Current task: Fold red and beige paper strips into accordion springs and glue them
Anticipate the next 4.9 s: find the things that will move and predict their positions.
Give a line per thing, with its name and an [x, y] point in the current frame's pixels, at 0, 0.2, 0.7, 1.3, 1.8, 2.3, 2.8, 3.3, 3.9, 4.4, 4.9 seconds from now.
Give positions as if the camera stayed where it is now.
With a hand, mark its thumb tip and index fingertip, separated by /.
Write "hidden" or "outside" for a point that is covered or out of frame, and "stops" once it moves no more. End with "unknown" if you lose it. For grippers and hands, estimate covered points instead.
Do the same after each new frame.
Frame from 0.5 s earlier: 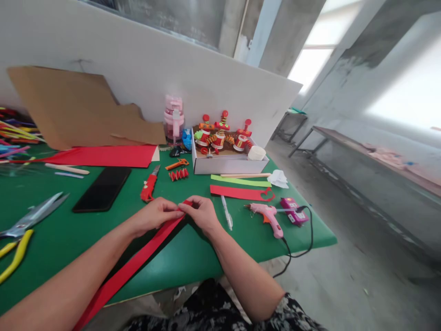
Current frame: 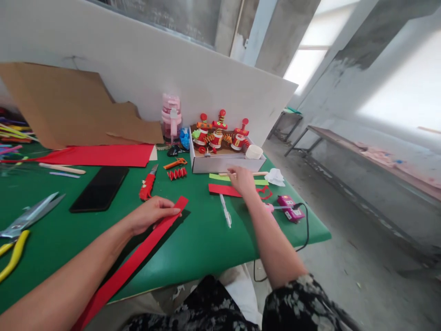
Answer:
long red paper strip: [134, 261] [128, 266] [133, 267] [138, 248] [142, 250] [156, 244] [130, 256] [131, 255] [124, 267] [120, 272] [119, 279]
beige paper strip: [256, 174] [248, 175] [240, 189] [222, 220] [190, 209] [211, 202] [214, 199] [213, 196] [196, 251] [219, 238] [219, 238]
left hand: [185, 210]/[178, 219] [185, 211]/[178, 219] [185, 209]/[178, 218] [162, 184]/[161, 186] [170, 187]/[165, 196] [167, 185]/[165, 191] [170, 189]/[170, 192] [166, 190]/[166, 188] [167, 194]/[162, 191] [172, 197]/[165, 196] [176, 203]/[169, 203]
right hand: [228, 177]/[225, 173] [231, 175]/[227, 174] [240, 154]/[237, 153] [167, 182]/[168, 191] [172, 190]/[173, 198] [177, 194]/[168, 193] [172, 190]/[175, 199] [165, 184]/[170, 189] [159, 213]/[163, 218] [254, 198]/[252, 202] [267, 218]/[271, 220]

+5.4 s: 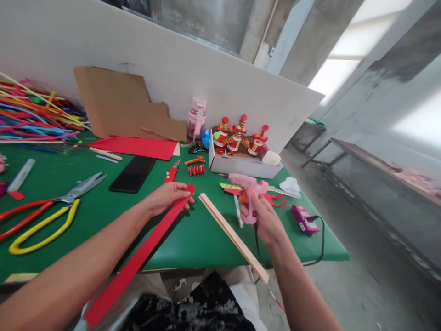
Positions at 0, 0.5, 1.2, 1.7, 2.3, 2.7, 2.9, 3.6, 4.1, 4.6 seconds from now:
pink hot glue gun with orange trigger: [249, 188] [231, 189] [212, 190] stops

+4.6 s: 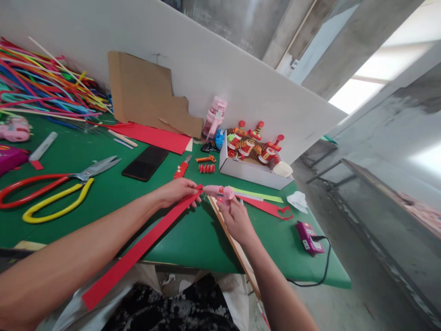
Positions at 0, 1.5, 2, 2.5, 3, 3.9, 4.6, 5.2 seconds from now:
long red paper strip: [144, 244] [143, 238] [146, 236] [146, 236] [148, 235] [149, 233] [146, 243] [146, 244]
beige paper strip: [234, 243] [234, 243] [234, 243] [234, 243] [229, 244] [223, 243] [212, 203] [211, 202]
pink hot glue gun with orange trigger: [225, 193] [235, 197] [278, 220] [284, 229] stops
left hand: [204, 193]/[200, 194] [204, 190]/[199, 187] [203, 188]/[198, 186] [202, 189]/[197, 187] [202, 187]/[195, 185] [203, 186]/[196, 184] [207, 199]/[205, 198] [207, 200]/[207, 199]
right hand: [219, 201]/[213, 201] [231, 196]/[230, 200] [271, 231]/[270, 229] [281, 229]/[283, 232] [211, 210]/[217, 202] [208, 209]/[207, 206] [209, 197]/[214, 201] [208, 195]/[208, 195]

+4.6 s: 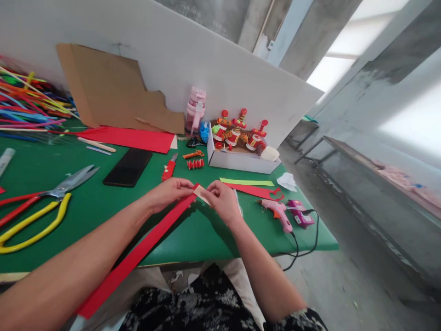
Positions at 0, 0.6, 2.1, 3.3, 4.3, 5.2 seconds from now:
long red paper strip: [143, 247] [142, 248] [154, 244] [193, 224] [192, 229] [190, 231]
beige paper strip: [205, 196] [203, 195] [214, 183] [217, 168] [211, 167] [218, 171]
left hand: [199, 193]/[197, 192] [199, 194]/[199, 193] [188, 172]/[184, 177] [193, 168]/[191, 174] [184, 164]/[182, 169] [182, 176]/[191, 175]
right hand: [201, 191]/[207, 194] [199, 189]/[200, 189] [185, 200]/[181, 207] [191, 168]/[190, 170] [189, 170]/[189, 170] [192, 170]/[194, 168]

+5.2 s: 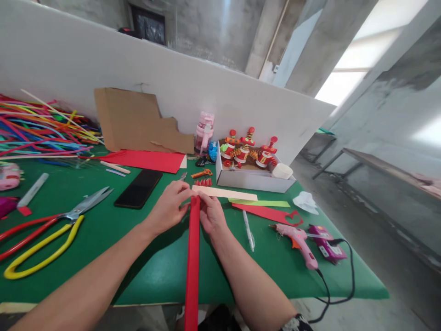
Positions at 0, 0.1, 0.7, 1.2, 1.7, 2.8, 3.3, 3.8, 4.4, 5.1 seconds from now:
long red paper strip: [193, 262] [193, 262] [197, 262] [193, 250] [168, 247] [167, 249] [144, 172] [124, 287] outside outside
beige paper strip: [224, 193] [225, 193] [226, 193] [229, 191] [221, 188] [221, 190] [212, 187] [207, 220] [201, 264] [192, 267]
left hand: [187, 198]/[197, 197] [189, 198]/[195, 199] [194, 201]/[197, 198] [190, 195]/[190, 196] [193, 192]/[184, 186] [193, 194]/[185, 190] [167, 173]/[168, 174] unknown
right hand: [198, 191]/[200, 189] [198, 191]/[200, 189] [200, 190]/[199, 190] [195, 193]/[192, 192] [191, 196]/[190, 193] [188, 196]/[189, 197] [190, 200]/[188, 196] [201, 272]/[198, 270] outside outside

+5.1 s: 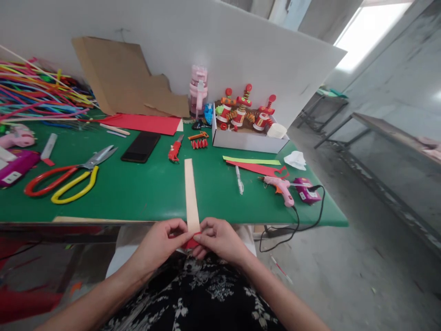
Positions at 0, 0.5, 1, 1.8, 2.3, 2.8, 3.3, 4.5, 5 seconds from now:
long red paper strip: [191, 245] [177, 205] [168, 186] [174, 164] [180, 161] [149, 171] [146, 175] [151, 148] [152, 146]
beige paper strip: [191, 196] [206, 158] [193, 98] [199, 131] [191, 131] [190, 131] [194, 126] [212, 192] [204, 196]
left hand: [198, 232]/[189, 239] [213, 175]/[203, 176] [204, 139]/[200, 140] [206, 148]/[200, 147] [202, 148]/[198, 149] [198, 149]/[195, 152] [197, 150]/[200, 154] [195, 147]/[193, 151] [195, 149]/[190, 157]
right hand: [189, 235]/[198, 234] [208, 177]/[209, 187] [195, 143]/[199, 151] [201, 149]/[200, 152] [196, 149]/[198, 153] [198, 149]/[197, 153] [202, 148]/[202, 152] [197, 147]/[194, 148] [196, 147]/[197, 153]

